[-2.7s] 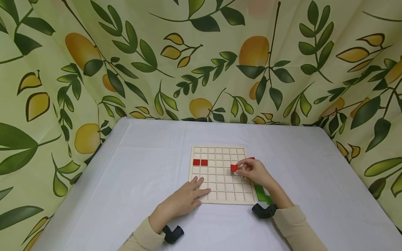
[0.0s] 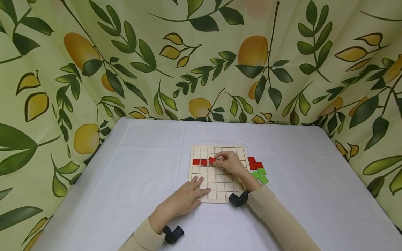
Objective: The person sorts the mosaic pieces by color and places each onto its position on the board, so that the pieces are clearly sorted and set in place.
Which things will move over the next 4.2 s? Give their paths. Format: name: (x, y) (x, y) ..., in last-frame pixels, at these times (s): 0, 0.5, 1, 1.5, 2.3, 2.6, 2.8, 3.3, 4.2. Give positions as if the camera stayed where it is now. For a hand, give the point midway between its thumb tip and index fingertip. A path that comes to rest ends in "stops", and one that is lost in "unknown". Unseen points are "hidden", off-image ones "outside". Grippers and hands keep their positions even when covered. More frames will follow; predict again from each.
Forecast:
right hand: (215, 162) (215, 162) (215, 163) (215, 163) (223, 160) (227, 159) (231, 158) (240, 157) (250, 157)

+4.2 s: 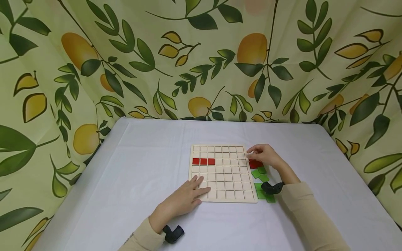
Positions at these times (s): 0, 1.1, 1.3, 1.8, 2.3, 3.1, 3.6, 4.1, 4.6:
red square mosaic tile: (252, 160) (251, 158) (251, 157) (251, 155) (251, 155) (251, 155) (249, 154) (246, 156) (241, 156)

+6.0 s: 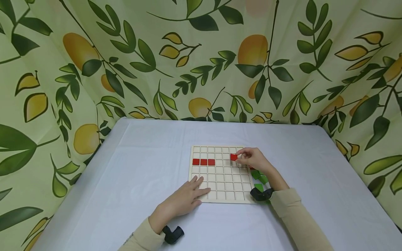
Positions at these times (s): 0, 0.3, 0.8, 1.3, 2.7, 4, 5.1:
red square mosaic tile: (234, 157) (232, 158) (230, 158) (228, 158) (220, 161) stops
right hand: (239, 159) (237, 160) (235, 160) (233, 161) (224, 163) (225, 164) (240, 161)

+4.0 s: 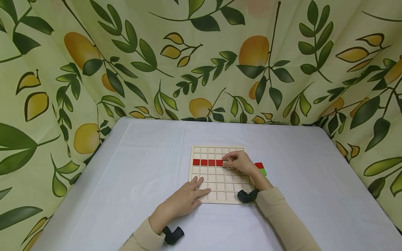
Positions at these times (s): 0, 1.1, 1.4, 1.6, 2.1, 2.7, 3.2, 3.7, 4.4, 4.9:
right hand: (225, 164) (240, 162) (244, 162) (246, 162) (254, 162) (260, 163) (262, 165) stops

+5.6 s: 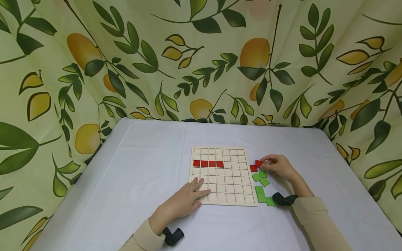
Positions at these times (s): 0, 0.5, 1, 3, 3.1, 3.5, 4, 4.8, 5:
red square mosaic tile: (259, 164) (256, 163) (252, 163) (237, 163) (236, 163) (234, 162) (231, 163) (227, 164) (228, 164)
right hand: (263, 165) (261, 165) (257, 164) (242, 165) (241, 165) (239, 165) (235, 165) (232, 166) (231, 166)

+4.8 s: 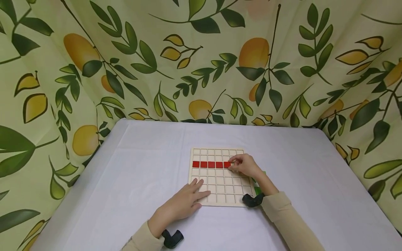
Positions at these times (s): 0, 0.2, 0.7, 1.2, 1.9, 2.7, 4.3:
right hand: (231, 166) (231, 167) (233, 166) (241, 166) (254, 168) (259, 170) (259, 171)

